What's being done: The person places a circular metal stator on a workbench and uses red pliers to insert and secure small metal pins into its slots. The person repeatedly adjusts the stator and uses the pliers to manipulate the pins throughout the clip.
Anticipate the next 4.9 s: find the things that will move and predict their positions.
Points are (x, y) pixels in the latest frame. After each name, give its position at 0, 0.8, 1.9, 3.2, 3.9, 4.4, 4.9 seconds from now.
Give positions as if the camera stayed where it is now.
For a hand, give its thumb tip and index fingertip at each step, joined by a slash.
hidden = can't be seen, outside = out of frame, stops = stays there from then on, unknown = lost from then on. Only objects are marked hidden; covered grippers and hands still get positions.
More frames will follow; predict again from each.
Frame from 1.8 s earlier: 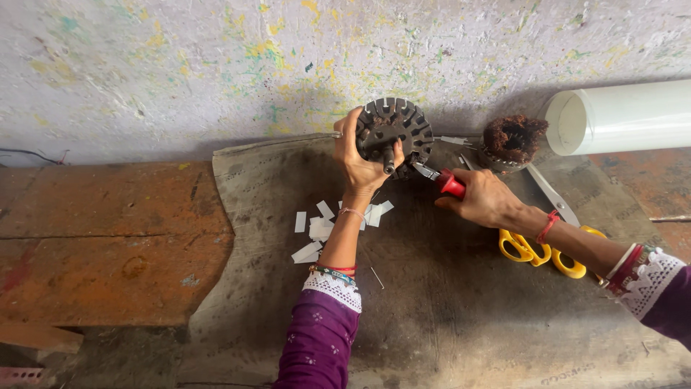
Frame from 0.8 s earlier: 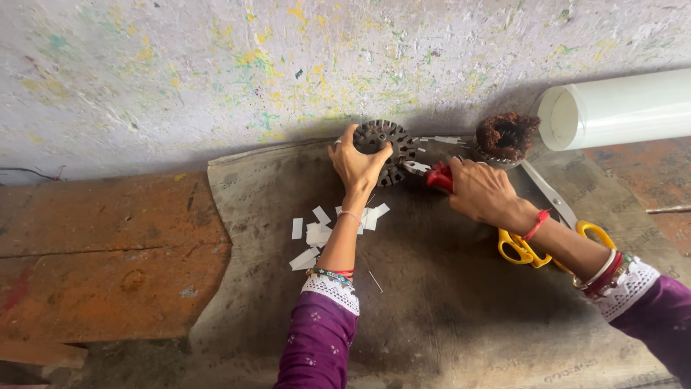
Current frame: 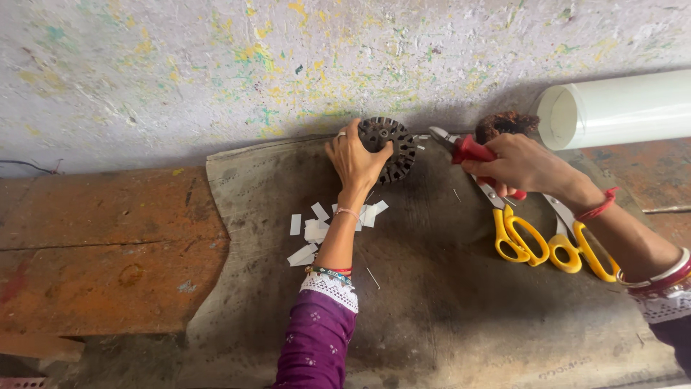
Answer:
red-handled pliers: (471, 153) (449, 184) (456, 191) stops
left hand: (391, 145)/(358, 120) (407, 162)/(371, 117) (392, 158)/(370, 119) (398, 163)/(370, 118) (403, 157)/(367, 118) (392, 158)/(369, 119) (405, 156)/(372, 117)
right hand: (465, 170)/(484, 185) (446, 201)/(469, 180) (407, 161)/(405, 146) (411, 155)/(413, 133) (415, 136)/(415, 128) (402, 153)/(417, 127) (411, 147)/(418, 126)

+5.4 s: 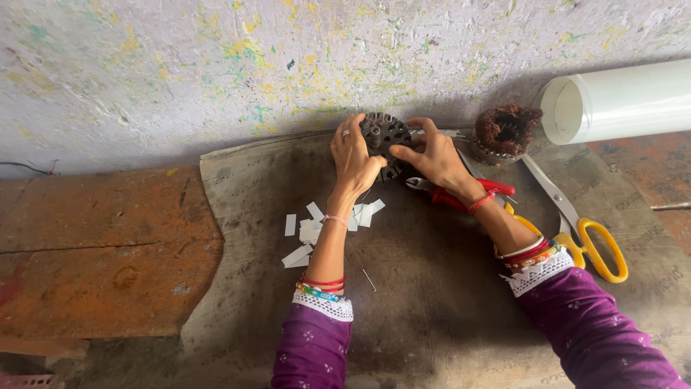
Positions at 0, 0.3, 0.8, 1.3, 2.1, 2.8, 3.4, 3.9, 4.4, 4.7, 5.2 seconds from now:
round slotted metal stator: (381, 146) (380, 146) (380, 146) (378, 145) (375, 147) (373, 148) (371, 137) (363, 134) (372, 136) (372, 139) (366, 136)
red-handled pliers: (452, 192) (452, 192) (452, 192) (452, 192) (452, 192) (445, 179) (438, 176) (431, 173) (433, 178) stops
left hand: (385, 160)/(360, 116) (387, 149)/(359, 114) (395, 156)/(362, 115) (392, 153)/(357, 115) (390, 145)/(341, 118) (379, 139)/(345, 125) (375, 134)/(334, 113) (370, 130)/(326, 114) (380, 134)/(340, 116) (378, 138)/(339, 119) (373, 134)/(330, 119)
right hand: (396, 149)/(413, 124) (399, 150)/(412, 125) (400, 150)/(411, 125) (402, 145)/(411, 125) (428, 170)/(427, 145) (451, 194)/(456, 177) (441, 190)/(448, 160) (434, 189)/(442, 161) (434, 192)/(446, 177) (436, 196)/(449, 178) (441, 193)/(449, 176)

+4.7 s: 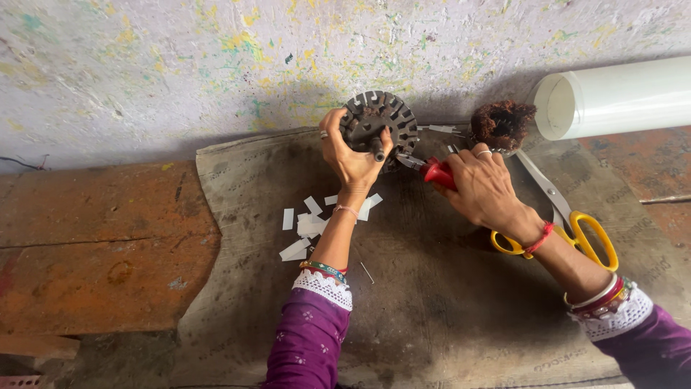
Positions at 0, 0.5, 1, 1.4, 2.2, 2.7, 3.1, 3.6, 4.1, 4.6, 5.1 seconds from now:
round slotted metal stator: (378, 131) (373, 127) (377, 131) (370, 131) (388, 142) stops
red-handled pliers: (439, 174) (440, 169) (439, 179) (438, 195) (453, 189) stops
left hand: (384, 129)/(346, 110) (379, 125)/(338, 110) (383, 129)/(343, 105) (370, 127)/(346, 97) (399, 143)/(367, 113) (399, 147)/(364, 113) (403, 153)/(362, 114) (408, 150)/(360, 116) (401, 161)/(361, 117) (402, 139)/(365, 115) (403, 141)/(355, 121)
right hand: (440, 187)/(453, 169) (444, 185)/(452, 168) (436, 191)/(446, 181) (453, 211)/(442, 196) (419, 154)/(409, 136) (413, 162)/(404, 139) (414, 155)/(419, 129) (424, 141)/(423, 130) (422, 145)/(423, 135) (415, 162)/(421, 156) (411, 151)/(421, 151)

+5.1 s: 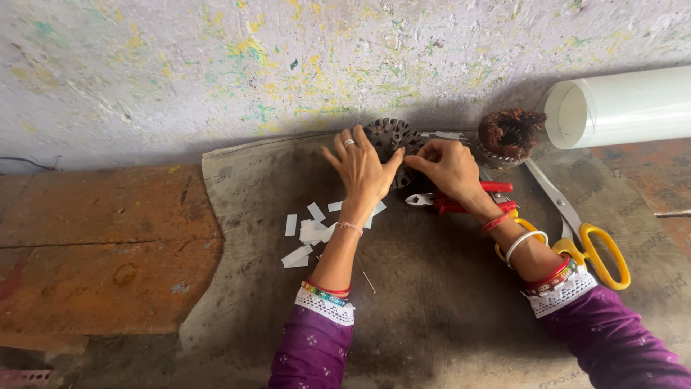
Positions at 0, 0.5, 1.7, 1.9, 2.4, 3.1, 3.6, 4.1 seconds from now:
left hand: (403, 150)/(355, 128) (400, 150)/(357, 126) (402, 146)/(363, 122) (402, 148)/(365, 120) (418, 162)/(371, 123) (412, 177)/(380, 120) (408, 171)/(380, 120) (398, 156)/(380, 120)
right hand: (410, 160)/(422, 159) (417, 172)/(416, 165) (413, 161)/(420, 158) (412, 174)/(415, 168) (427, 147)/(424, 117) (411, 167)/(424, 119) (420, 155)/(428, 115) (411, 158)/(427, 117)

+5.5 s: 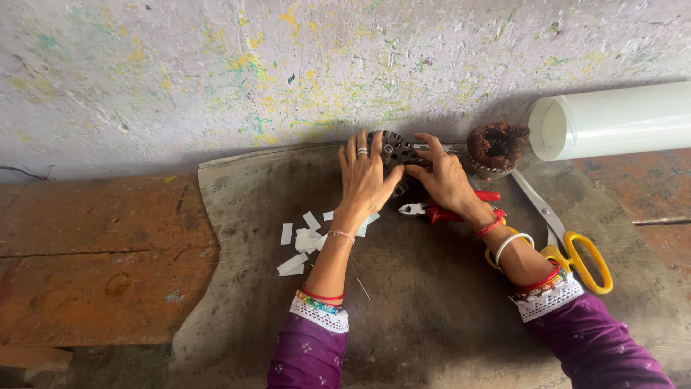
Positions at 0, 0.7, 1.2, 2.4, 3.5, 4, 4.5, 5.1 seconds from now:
round slotted metal stator: (385, 164) (385, 165) (382, 165) (369, 150) (372, 149) (374, 155) (360, 152) (365, 150)
red-handled pliers: (446, 210) (446, 210) (446, 210) (433, 189) (432, 189) (431, 199) (431, 185) (433, 185)
left hand: (401, 169)/(376, 133) (391, 162)/(376, 134) (396, 159)/(344, 131) (377, 149)/(340, 126) (381, 152)/(346, 127) (379, 155)/(348, 121) (366, 146)/(328, 123) (372, 148)/(335, 124)
right hand: (410, 168)/(419, 134) (407, 172)/(418, 136) (440, 210)/(431, 178) (441, 204)/(446, 180) (434, 202)/(445, 184) (424, 219)/(426, 201) (429, 202)/(445, 187) (436, 202)/(439, 175)

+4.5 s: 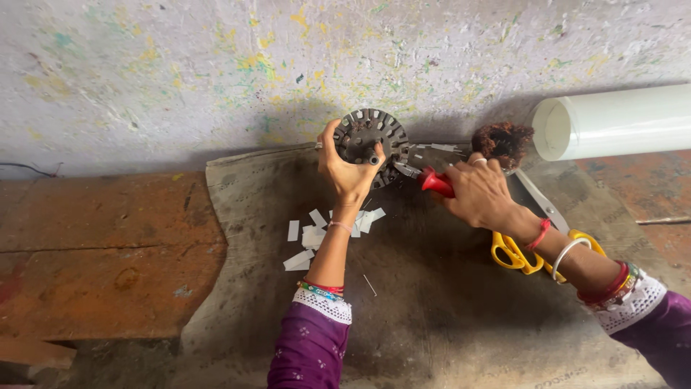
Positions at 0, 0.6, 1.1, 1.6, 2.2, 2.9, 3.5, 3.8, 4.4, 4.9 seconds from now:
left hand: (376, 143)/(339, 120) (382, 145)/(346, 120) (386, 148)/(352, 121) (388, 146)/(353, 119) (387, 146)/(354, 119) (386, 144)/(352, 117) (387, 145)/(353, 118) stops
right hand: (437, 199)/(453, 184) (445, 199)/(447, 172) (444, 198)/(453, 187) (440, 199)/(447, 186) (444, 200)/(447, 185) (443, 202)/(447, 178) stops

